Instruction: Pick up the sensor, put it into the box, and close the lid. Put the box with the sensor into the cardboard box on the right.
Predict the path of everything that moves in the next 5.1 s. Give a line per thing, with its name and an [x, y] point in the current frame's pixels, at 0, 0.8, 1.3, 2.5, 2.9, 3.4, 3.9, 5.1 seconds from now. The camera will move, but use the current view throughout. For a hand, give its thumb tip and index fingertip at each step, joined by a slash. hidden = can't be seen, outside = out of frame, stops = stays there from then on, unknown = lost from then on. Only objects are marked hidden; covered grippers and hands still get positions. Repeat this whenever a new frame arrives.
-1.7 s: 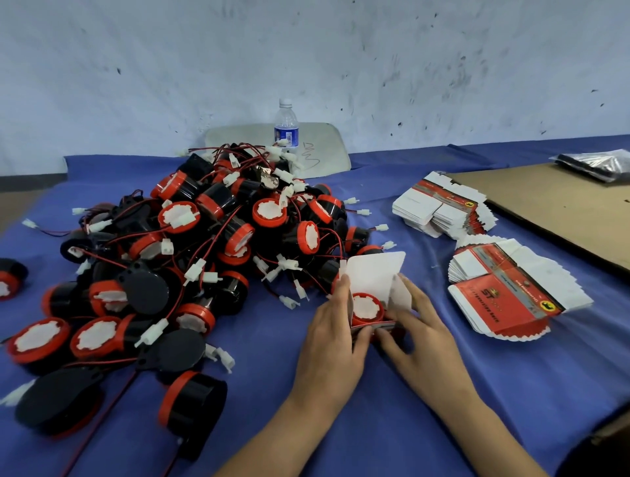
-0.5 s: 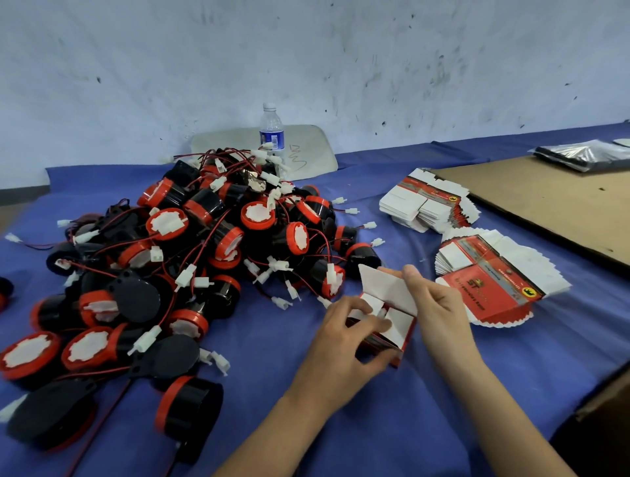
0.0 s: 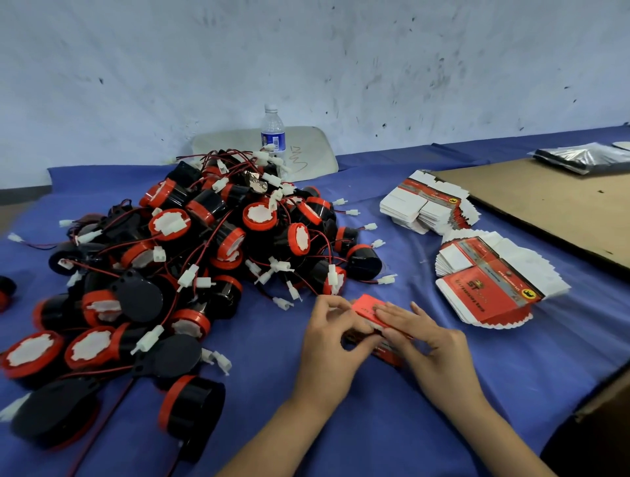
red and white packaging box: [376, 325] [376, 329] [379, 329] [509, 305] outside outside outside hidden
left hand: [375, 333]/[366, 332] [345, 324]/[358, 321] [348, 334]/[357, 324] [387, 347]/[376, 310] [377, 340]/[382, 316] [372, 332]/[384, 317] [373, 334]/[385, 318] [373, 339]/[387, 322]
right hand: [385, 330]/[378, 306] [388, 343]/[373, 320] [384, 356]/[371, 333] [489, 313]/[540, 282] outside outside outside [518, 305]/[488, 254]

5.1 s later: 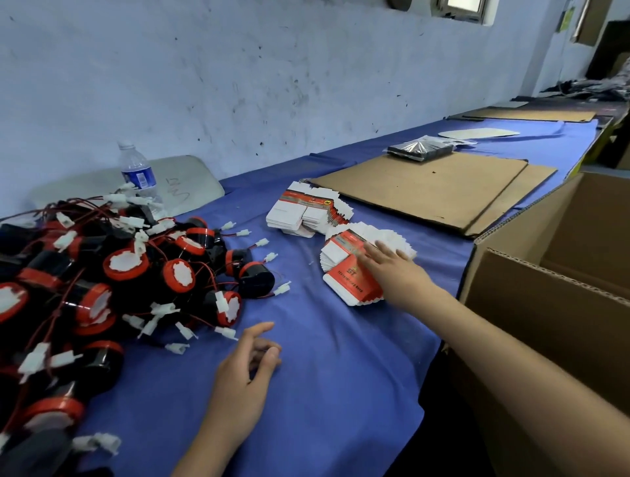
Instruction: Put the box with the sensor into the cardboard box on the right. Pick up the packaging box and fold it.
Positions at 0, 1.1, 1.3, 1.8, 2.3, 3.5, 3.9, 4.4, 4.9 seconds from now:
red and white packaging box: [364, 262] [373, 222] [379, 225] [251, 323] [254, 324] [275, 337] [253, 312] [250, 310] [248, 323]
left hand: [272, 350]/[279, 330] [274, 353]/[280, 331] [276, 352]/[281, 330] [197, 315]/[230, 292] [253, 332]/[256, 317] [280, 365]/[251, 291] [251, 337]/[217, 296] [232, 332]/[225, 304] [228, 331]/[222, 296]
right hand: [385, 278]/[355, 242] [356, 197]/[321, 185] [349, 178]/[346, 171] [281, 283]/[274, 285] [250, 320]/[281, 293] [275, 299]/[260, 294] [297, 273]/[253, 283] [291, 290]/[266, 271] [278, 302]/[271, 276]

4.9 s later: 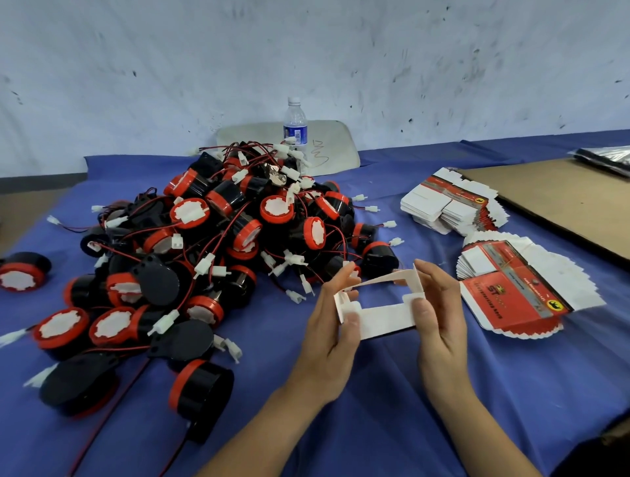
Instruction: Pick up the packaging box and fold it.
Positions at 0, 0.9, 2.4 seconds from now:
red and white packaging box: [380, 305] [380, 310] [382, 319]
left hand: [356, 303]/[353, 267] [375, 311]/[336, 250] [414, 361]/[364, 264]
right hand: [416, 295]/[414, 265] [398, 294]/[392, 271] [381, 308]/[374, 286]

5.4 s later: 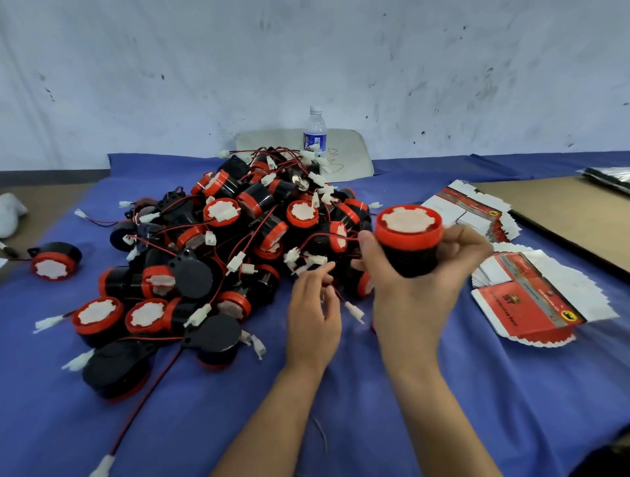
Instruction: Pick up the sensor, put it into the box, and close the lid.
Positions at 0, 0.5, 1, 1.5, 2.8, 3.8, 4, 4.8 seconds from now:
red and white packaging box: hidden [421, 304] [421, 304] [422, 306] [415, 307] [412, 308] [412, 309] [408, 304]
red and black round sensor: [408, 239] [326, 282] [360, 296] [450, 276] [395, 310] stops
left hand: [338, 280]/[342, 258] [362, 288]/[312, 248] [387, 303]/[347, 259] [426, 345]/[359, 250] [399, 326]/[392, 317] [404, 332]/[391, 319] [405, 332]/[393, 318] [403, 331]/[401, 312]
right hand: [361, 235]/[437, 233] [375, 274]/[345, 274] [373, 268]/[378, 231] [443, 278]/[472, 255] [476, 286]/[516, 256] [464, 287]/[481, 286] [446, 287]/[443, 268] [415, 303]/[406, 292]

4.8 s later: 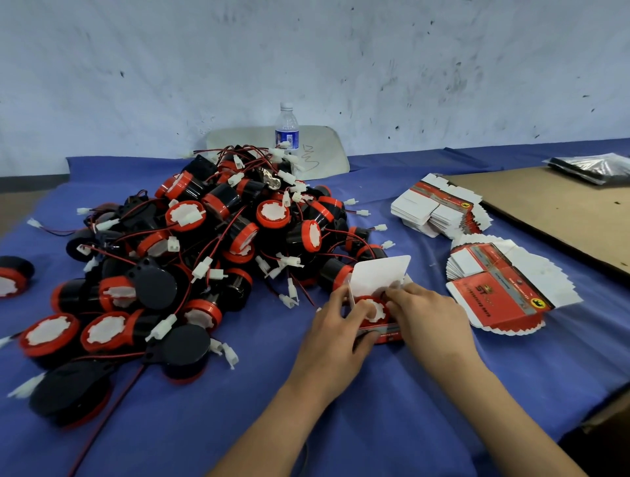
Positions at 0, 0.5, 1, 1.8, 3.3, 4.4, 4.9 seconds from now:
red and white packaging box: [380, 303] [378, 296] [382, 298] [385, 301] [383, 309] [374, 321] [375, 321]
left hand: [378, 330]/[375, 310] [378, 326]/[360, 270] [372, 323]/[375, 291] [373, 322]/[378, 297] [380, 322]/[383, 319] [347, 311]/[357, 301] [346, 308]/[357, 298]
right hand: [390, 300]/[380, 289] [383, 299]/[384, 309] [396, 307]/[394, 318] [393, 303]/[406, 278] [391, 266]/[386, 241] [380, 325]/[371, 303] [380, 327]/[369, 307]

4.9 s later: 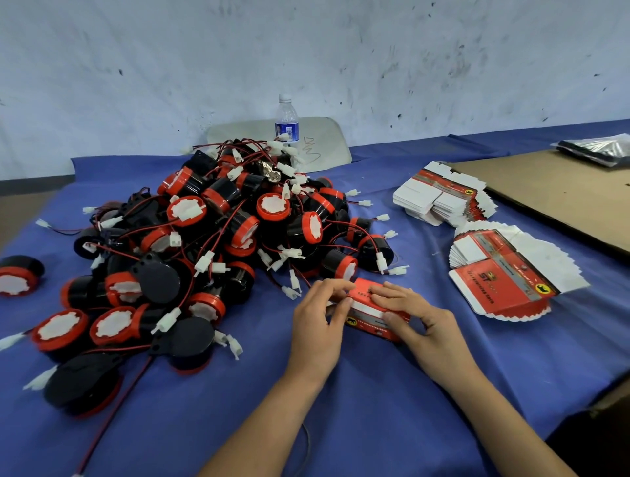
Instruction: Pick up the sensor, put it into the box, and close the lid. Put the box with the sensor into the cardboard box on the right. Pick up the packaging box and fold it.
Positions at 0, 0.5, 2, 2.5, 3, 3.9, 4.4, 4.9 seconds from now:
red and white packaging box: [376, 310] [385, 309] [403, 325] hidden hidden hidden hidden hidden
red and white packaging box: [516, 270] [516, 270] [516, 270] [516, 270] [516, 270] [498, 265] [496, 221] [357, 281]
left hand: [347, 298]/[358, 288] [362, 300]/[372, 298] [407, 349]/[392, 312] [363, 313]/[364, 269] [365, 310]/[365, 268] [360, 305]/[362, 268] [361, 304]/[360, 266] [317, 267]/[358, 265]
right hand: [381, 316]/[370, 296] [385, 312]/[388, 310] [396, 327]/[415, 314] unknown

